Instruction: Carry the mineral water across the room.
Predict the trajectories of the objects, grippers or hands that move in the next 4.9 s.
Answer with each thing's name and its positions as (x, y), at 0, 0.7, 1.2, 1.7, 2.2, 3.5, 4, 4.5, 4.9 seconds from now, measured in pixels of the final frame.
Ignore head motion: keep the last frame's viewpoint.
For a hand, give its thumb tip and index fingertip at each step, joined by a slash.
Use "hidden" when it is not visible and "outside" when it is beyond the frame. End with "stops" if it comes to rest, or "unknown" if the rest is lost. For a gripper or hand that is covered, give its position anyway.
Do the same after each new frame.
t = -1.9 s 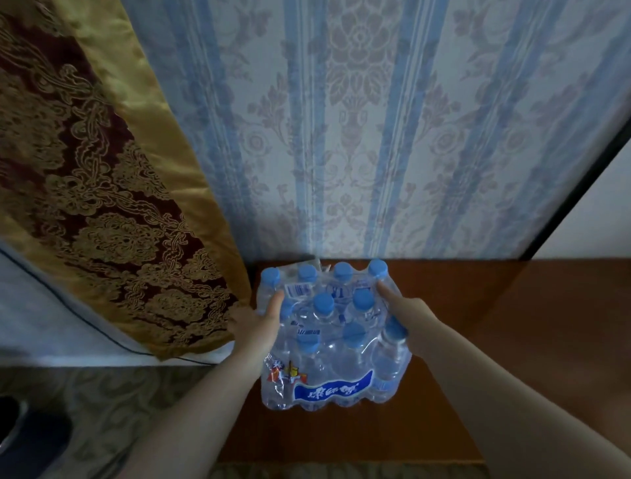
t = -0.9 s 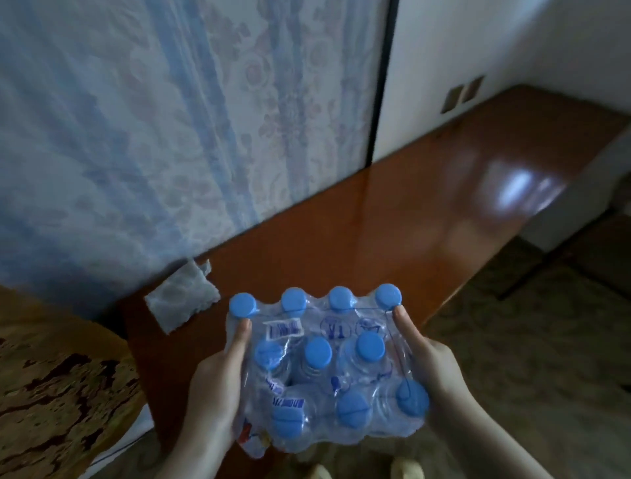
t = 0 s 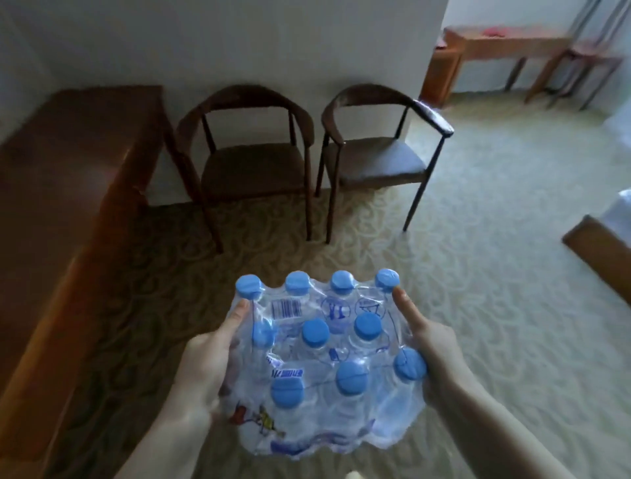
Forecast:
shrink-wrapped pack of water bottles: (323, 362) (513, 261) (613, 210) outside (627, 112) (564, 55) (549, 37) (516, 27) (500, 21)
left hand: (249, 304)/(249, 352) (494, 189)/(468, 222) (601, 151)/(571, 172) (618, 117)/(603, 132) (608, 75)/(597, 84) (547, 33)/(545, 45) (530, 24)/(536, 25) (502, 11)/(503, 15) (486, 7)/(490, 11)
right hand: (388, 287)/(385, 328) (602, 225)/(557, 271) outside outside outside (587, 34)/(577, 52) (561, 21)/(558, 33) (528, 12)/(523, 26) (509, 6)/(505, 18)

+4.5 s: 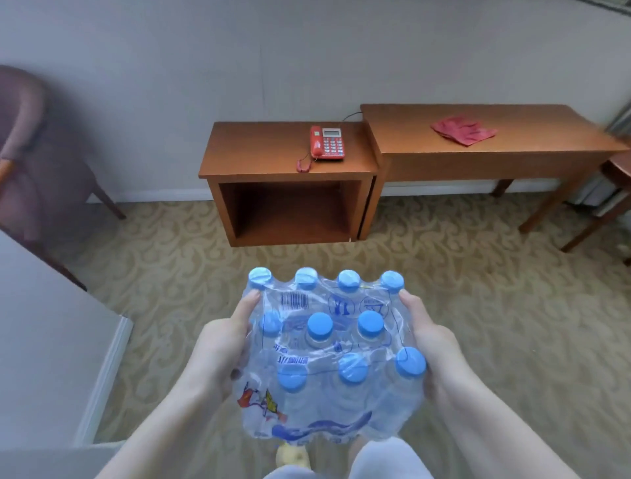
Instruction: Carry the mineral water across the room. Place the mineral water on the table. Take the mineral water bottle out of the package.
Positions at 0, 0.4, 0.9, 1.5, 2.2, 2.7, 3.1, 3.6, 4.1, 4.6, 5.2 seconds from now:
shrink-wrapped pack of water bottles: (330, 356) (342, 235) (313, 156) (268, 116) (247, 115) (244, 126) stops
water bottle with blue cap: hidden hidden hidden hidden (259, 109) (257, 120) (252, 108) (253, 118) (249, 100) (243, 78) (252, 51)
left hand: (258, 291)/(243, 333) (289, 190)/(286, 215) (268, 124)/(264, 136) (232, 85)/(230, 103) (222, 89)/(217, 104) (219, 104)/(217, 121) (225, 101)/(225, 95) (244, 114)/(242, 111) (243, 115)/(239, 110) (241, 115)/(238, 108) (242, 115)/(236, 116)
right hand: (395, 292)/(381, 328) (381, 182)/(372, 216) (336, 114)/(334, 143) (290, 85)/(291, 103) (271, 96)/(274, 117) (269, 109)/(270, 120) (257, 105)/(259, 102) (251, 117)/(254, 111) (245, 103)/(251, 96) (242, 82)/(248, 75) (255, 47)/(265, 41)

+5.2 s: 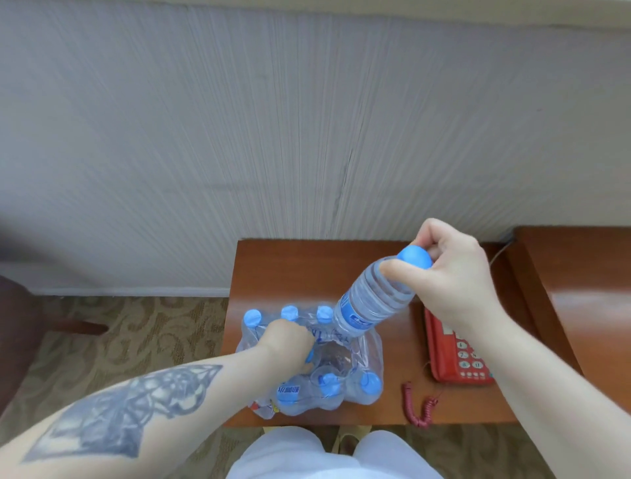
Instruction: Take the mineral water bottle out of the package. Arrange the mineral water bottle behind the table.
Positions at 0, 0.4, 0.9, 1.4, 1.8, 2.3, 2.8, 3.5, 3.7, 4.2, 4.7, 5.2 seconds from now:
water bottle with blue cap: (378, 292) (380, 295) (396, 227) (353, 236) (349, 234) (350, 234) (350, 224) stops
water bottle with blue cap: (308, 357) (319, 344) (339, 231) (318, 240) (321, 233) (326, 231) (327, 223) (326, 222) stops
left hand: (310, 354)/(294, 343) (329, 330)/(293, 330) (350, 187)/(296, 204) (328, 218)/(305, 227) (328, 207)/(310, 222) (341, 216)/(325, 206) (334, 223)/(325, 202) (339, 214)/(317, 209) (332, 218)/(317, 206) (333, 221)/(315, 204) stops
right hand: (382, 265)/(422, 264) (381, 273)/(420, 271) (392, 200)/(429, 200) (351, 216)/(368, 213) (346, 212)/(361, 209) (340, 237)/(356, 216) (343, 224)/(357, 203) (339, 221)/(361, 210) (340, 223)/(360, 209) (342, 220)/(358, 206) stops

